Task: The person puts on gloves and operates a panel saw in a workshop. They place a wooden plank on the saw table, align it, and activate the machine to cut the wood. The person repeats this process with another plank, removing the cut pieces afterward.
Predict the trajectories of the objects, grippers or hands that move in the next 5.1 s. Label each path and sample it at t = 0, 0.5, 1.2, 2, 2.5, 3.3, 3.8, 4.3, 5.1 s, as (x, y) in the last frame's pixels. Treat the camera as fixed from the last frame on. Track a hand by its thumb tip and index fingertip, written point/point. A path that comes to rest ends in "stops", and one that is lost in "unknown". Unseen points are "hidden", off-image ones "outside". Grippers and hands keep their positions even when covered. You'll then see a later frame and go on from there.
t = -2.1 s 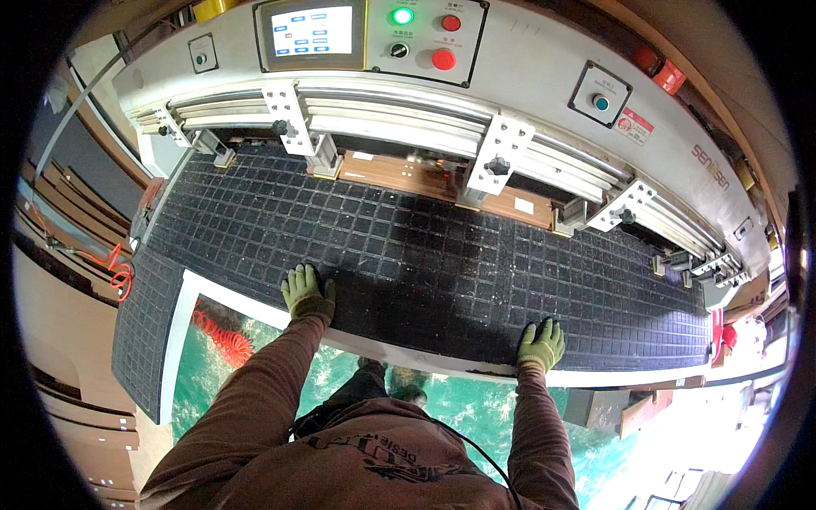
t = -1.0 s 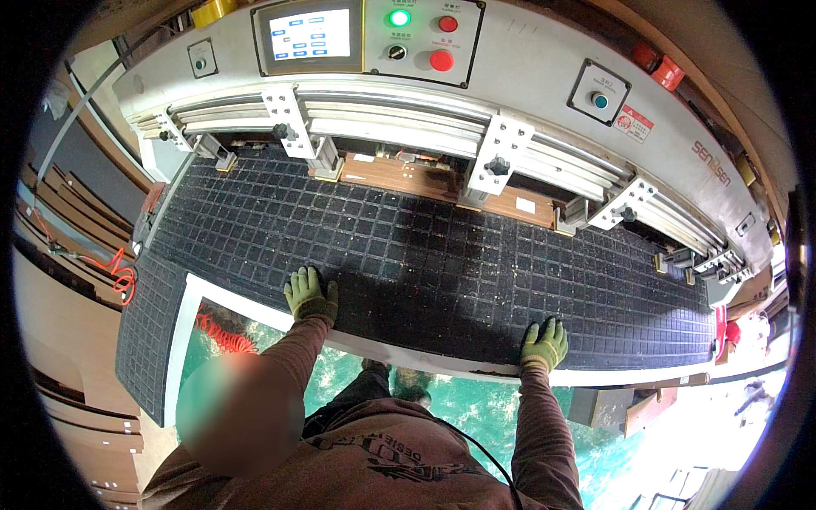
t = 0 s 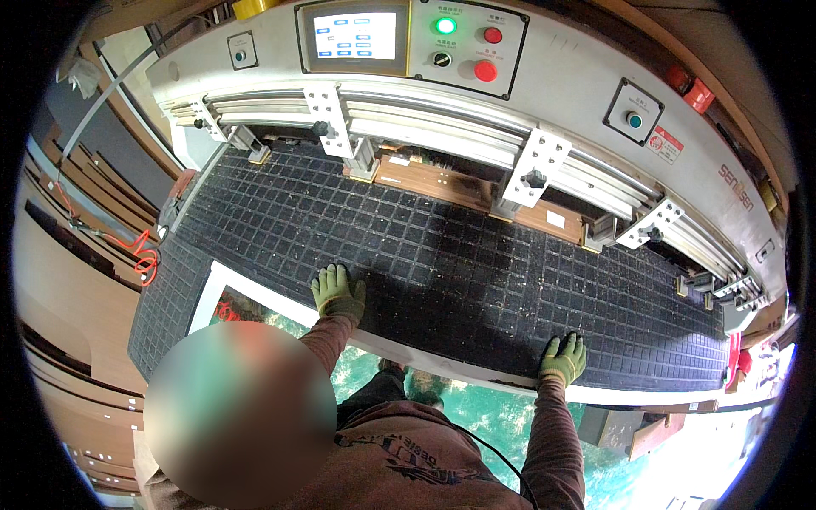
wooden plank with white label: (482, 199) (482, 199) (482, 199) (482, 199) (482, 199) (482, 199) (481, 201) (476, 237) (469, 227)

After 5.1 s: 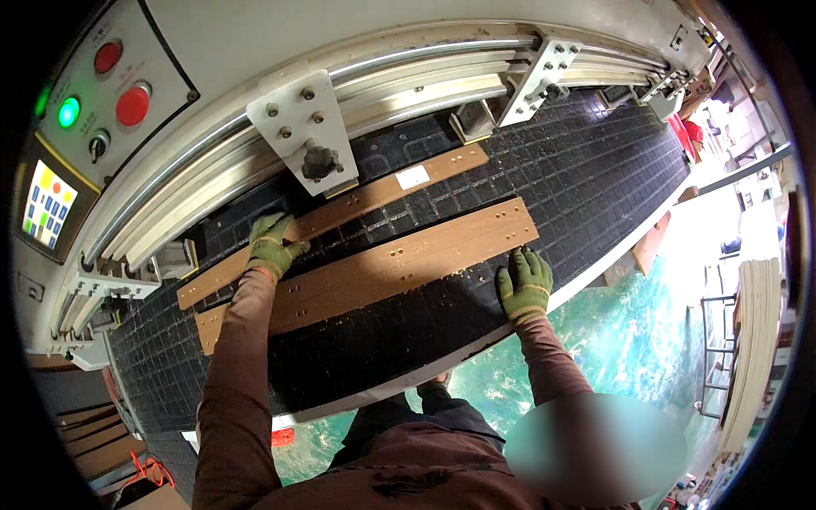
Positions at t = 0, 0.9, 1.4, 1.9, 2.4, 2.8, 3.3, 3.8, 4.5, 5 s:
wooden plank with white label: (329, 215) (312, 191) (302, 177) stops
drilled wooden plank: (376, 279) (376, 279) (376, 279) (376, 279) (376, 279) (376, 279) (376, 279) (376, 279) (376, 279) (357, 272)
drilled wooden plank: (370, 259) (370, 259) (341, 277) (332, 295) (304, 247) (316, 213) (320, 194) (319, 184) (303, 189) (303, 189)
left hand: (304, 247)/(288, 218) (304, 192)/(298, 183) (363, 300)/(345, 258) (366, 283)/(365, 272) (336, 241)/(326, 219) (324, 232)/(319, 206) (319, 212)/(308, 190) (322, 198)/(309, 176) (359, 278)/(335, 234) (345, 295)/(334, 260)
right hand: (505, 273)/(519, 250) (506, 277)/(521, 254) (511, 268)/(522, 247) (519, 263)/(529, 245) (516, 267)/(527, 248) (509, 274)/(523, 252) (508, 276)/(522, 255) (509, 278)/(524, 255) (515, 273)/(528, 252) (508, 272)/(522, 250)

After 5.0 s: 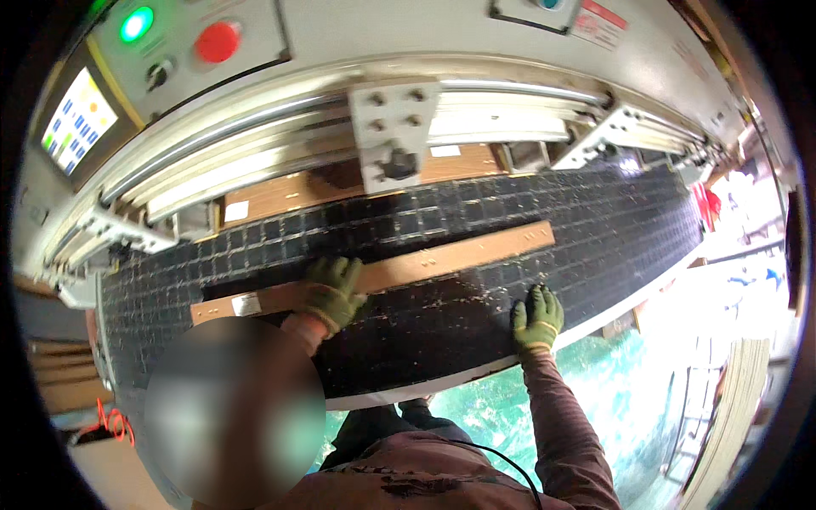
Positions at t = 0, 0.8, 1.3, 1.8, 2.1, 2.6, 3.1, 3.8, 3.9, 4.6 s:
drilled wooden plank: (372, 277) (353, 200) (349, 194) (364, 190) (361, 192) (353, 193) (351, 193) (356, 186) stops
left hand: (361, 297)/(357, 261) (336, 221)/(333, 189) (327, 204)/(319, 192) (347, 199)/(336, 181) (344, 197)/(335, 180) (337, 196)/(323, 179) (336, 196)/(320, 183) (343, 200)/(338, 179) stops

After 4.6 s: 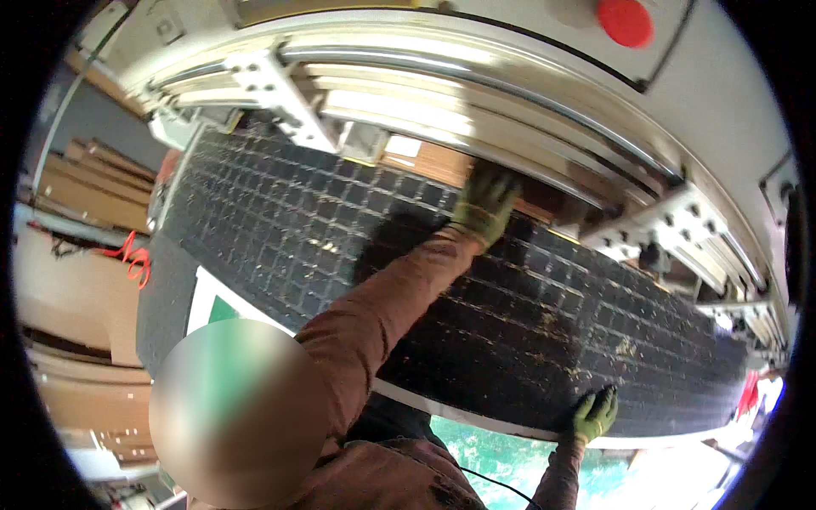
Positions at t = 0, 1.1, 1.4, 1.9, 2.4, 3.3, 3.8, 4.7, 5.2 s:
drilled wooden plank: (527, 198) (531, 199) (534, 201) (532, 200) (525, 193) (546, 202) stops
left hand: (504, 203)/(513, 183) (475, 198)/(495, 174) (476, 200)/(498, 177) (474, 197)/(493, 172) (472, 198)/(491, 170) (359, 284)/(350, 259) (358, 274)/(341, 252) (359, 275)/(335, 256) (360, 275)/(333, 256)
right hand: (592, 394)/(610, 387) (687, 353)/(719, 339) (752, 237)/(784, 208) (748, 242)/(773, 211) (584, 400)/(607, 394) (585, 389)/(604, 382) stops

